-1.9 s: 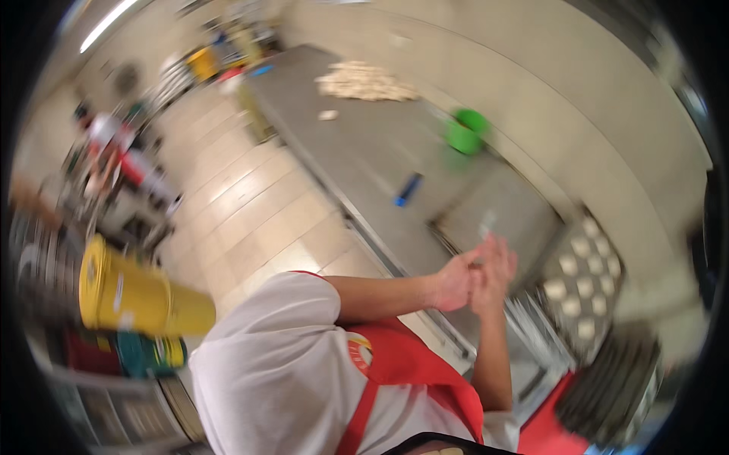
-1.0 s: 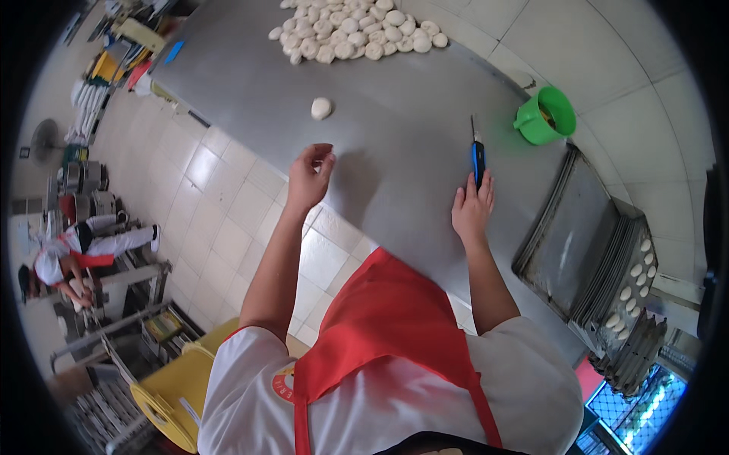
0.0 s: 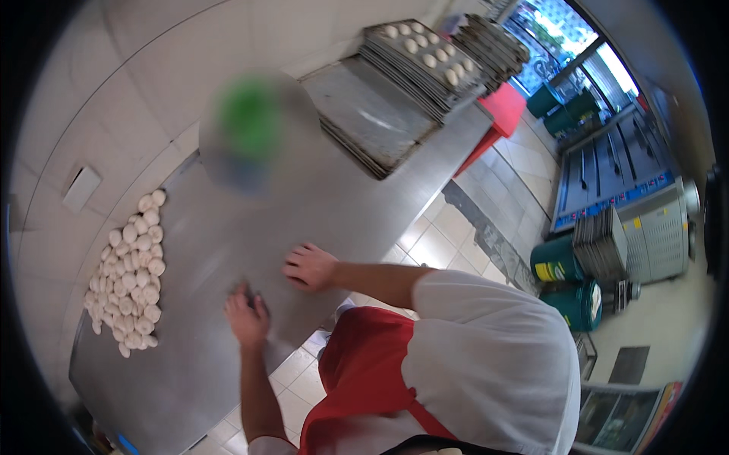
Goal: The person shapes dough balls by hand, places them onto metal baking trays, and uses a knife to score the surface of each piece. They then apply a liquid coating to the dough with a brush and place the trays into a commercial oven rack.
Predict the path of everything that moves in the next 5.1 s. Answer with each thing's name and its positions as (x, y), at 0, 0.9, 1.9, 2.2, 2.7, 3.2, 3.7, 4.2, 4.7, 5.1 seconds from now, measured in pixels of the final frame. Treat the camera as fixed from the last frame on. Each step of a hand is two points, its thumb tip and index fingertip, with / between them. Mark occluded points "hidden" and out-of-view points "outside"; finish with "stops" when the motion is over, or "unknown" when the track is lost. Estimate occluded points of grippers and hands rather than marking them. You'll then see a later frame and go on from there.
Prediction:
white dough piece: hidden hidden hidden hidden hidden hidden (237, 277) (299, 164) (313, 100) (311, 97)
white dough piece: hidden hidden hidden hidden hidden hidden (282, 248) (319, 94) (333, 83) (338, 84)
left hand: (255, 301)/(243, 287) (250, 308)/(244, 295) (236, 282)/(223, 264) (243, 292)/(231, 275) (260, 261)/(247, 243) (251, 244)/(235, 230) (237, 280)/(227, 266) (300, 139)/(296, 141) (316, 92)/(312, 89) (312, 101)/(307, 92)
right hand: (300, 280)/(295, 270) (310, 268)/(309, 261) (287, 262)/(285, 254) (309, 275)/(307, 266) (296, 264)/(285, 253) (278, 228)/(270, 217) (289, 251)/(277, 238) (317, 99)/(326, 94) (333, 86)/(340, 79) (319, 93)/(325, 82)

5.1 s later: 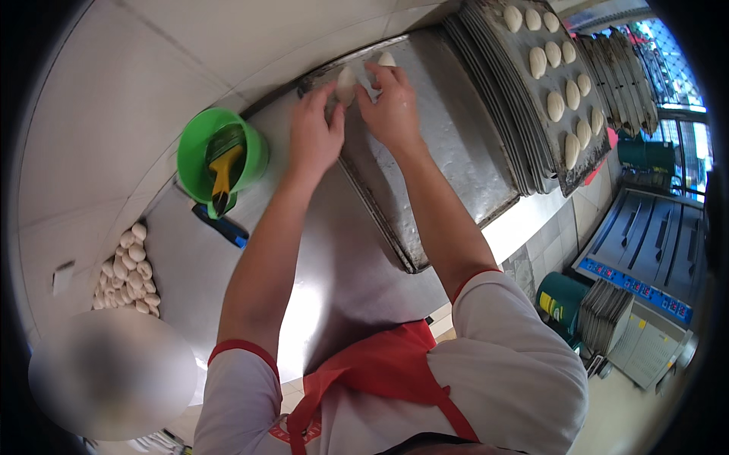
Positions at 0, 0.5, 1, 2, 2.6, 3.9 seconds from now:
white dough piece: (345, 85) (361, 83) stops
white dough piece: hidden hidden (183, 330) hidden (252, 335) hidden
left hand: (343, 106)/(336, 86) (192, 324)/(184, 319) (183, 335)/(178, 330) (239, 321)/(236, 309) (246, 332)/(239, 320) (247, 305)/(232, 288)
right hand: (359, 86)/(374, 64) (243, 273)/(237, 269) (203, 278)/(198, 266) (302, 300)/(303, 292) (318, 317)/(320, 313) (288, 295)/(279, 285)

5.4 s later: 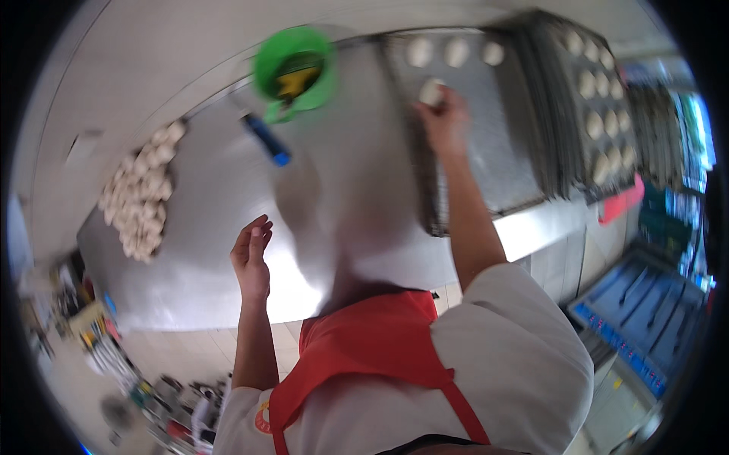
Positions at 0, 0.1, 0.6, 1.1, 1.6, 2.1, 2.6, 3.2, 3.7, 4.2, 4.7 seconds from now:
white dough piece: (432, 93) (444, 98) (454, 104) stops
white dough piece: hidden hidden (161, 167) hidden hidden hidden hidden hidden (278, 248) (281, 241) (314, 221)
white dough piece: hidden hidden (178, 138) (335, 273) hidden hidden hidden hidden hidden hidden hidden
left hand: (260, 225)/(267, 215) (229, 242)/(231, 233) (181, 179)/(178, 168) (241, 281)/(243, 271) (260, 270)/(251, 254) (270, 260)/(268, 243) (262, 263)/(260, 245) (262, 233)/(259, 214) (268, 225)/(264, 204) (275, 223)/(270, 201) (284, 225)/(278, 202)
right hand: (419, 108)/(440, 89) (432, 108)/(454, 102) (183, 142)/(186, 126) (331, 273)/(334, 262) (314, 277)/(313, 270) (323, 271)/(321, 264) (334, 260)/(337, 251) (310, 233)/(315, 227) (316, 236)/(317, 229) (319, 238)/(316, 228) (315, 235)/(309, 224)

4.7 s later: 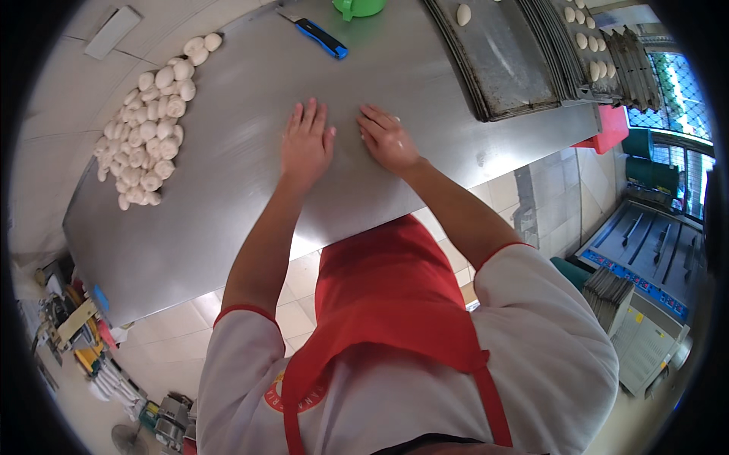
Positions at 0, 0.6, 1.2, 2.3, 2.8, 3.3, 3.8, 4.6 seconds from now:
white dough piece: (371, 102) (439, 50) (493, 14) (504, 26) stops
white dough piece: hidden outside (512, 16) (526, 30) stops
left hand: (328, 127)/(321, 104) (437, 49)/(427, 40) (490, 23)/(488, 15) (184, 111)/(179, 106) (333, 156)/(336, 142) (316, 138)/(320, 122) (318, 137)/(319, 112) (323, 116)/(319, 90)
right hand: (364, 132)/(358, 118) outside (505, 19)/(518, 17) (255, 68)/(254, 53) (353, 142)/(353, 131) (379, 126)/(382, 116) (381, 132)/(383, 120) (368, 119)/(367, 101)

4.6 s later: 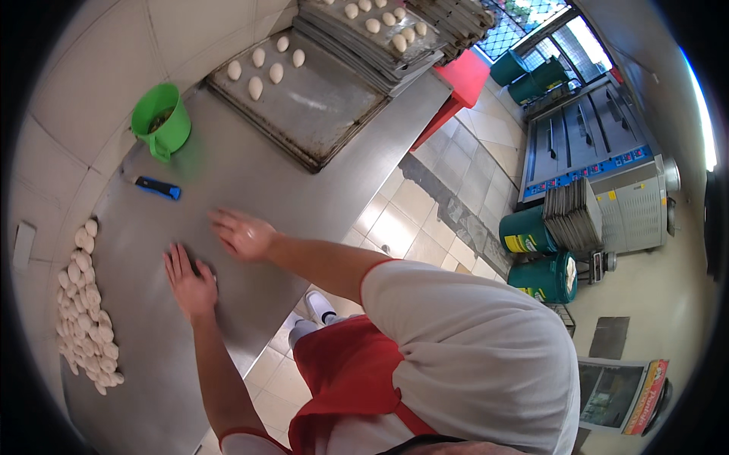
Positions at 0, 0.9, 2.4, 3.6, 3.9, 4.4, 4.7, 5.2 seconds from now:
white dough piece: hidden (248, 176) (293, 104) stops
white dough piece: hidden (287, 93) (313, 86) stops
white dough piece: hidden hidden (85, 310) hidden hidden hidden (232, 259) (226, 253)
left hand: (194, 263)/(179, 244) (238, 172)/(237, 169) (117, 307)/(105, 302) (220, 262)/(214, 254) (225, 290)/(219, 276) (221, 267)/(215, 251) (216, 260)/(209, 245) (224, 252)/(216, 239)
right hand: (225, 241)/(215, 228) (287, 102)/(298, 88) (108, 278)/(99, 266) (247, 255)/(247, 246) (283, 243)/(282, 237) (273, 242)/(271, 231) (261, 237)/(258, 227) (275, 239)/(274, 234)

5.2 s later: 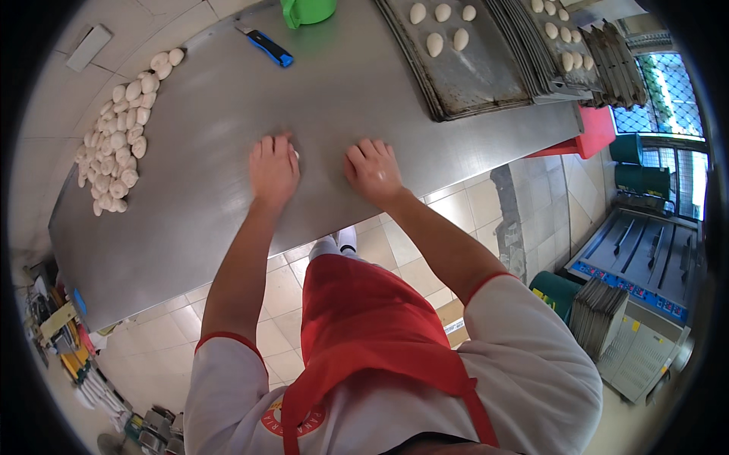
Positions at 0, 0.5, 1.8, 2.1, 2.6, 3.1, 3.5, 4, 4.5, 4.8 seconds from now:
white dough piece: (295, 155) (297, 149) (445, 64) (443, 74) (457, 80) stops
white dough piece: hidden hidden hidden hidden hidden hidden (132, 177) (231, 218) (258, 205) hidden
white dough piece: hidden hidden hidden hidden hidden hidden (146, 149) (367, 146) hidden hidden
left hand: (289, 150)/(287, 134) (292, 145)/(287, 122) (439, 60)/(434, 60) (423, 72)/(419, 74) (270, 124)/(274, 122) (150, 200)/(152, 194) (142, 181)/(134, 177) (237, 221)/(232, 209) (258, 201)/(257, 183) (283, 154)/(287, 132)
right hand: (350, 163)/(352, 158) (348, 165)/(343, 147) (466, 72)/(471, 61) (450, 86)/(455, 74) (449, 95)/(457, 80) (420, 75)/(436, 61) (149, 153)/(156, 144) (359, 163)/(365, 152) (359, 170)/(361, 162) (324, 162)/(324, 150)

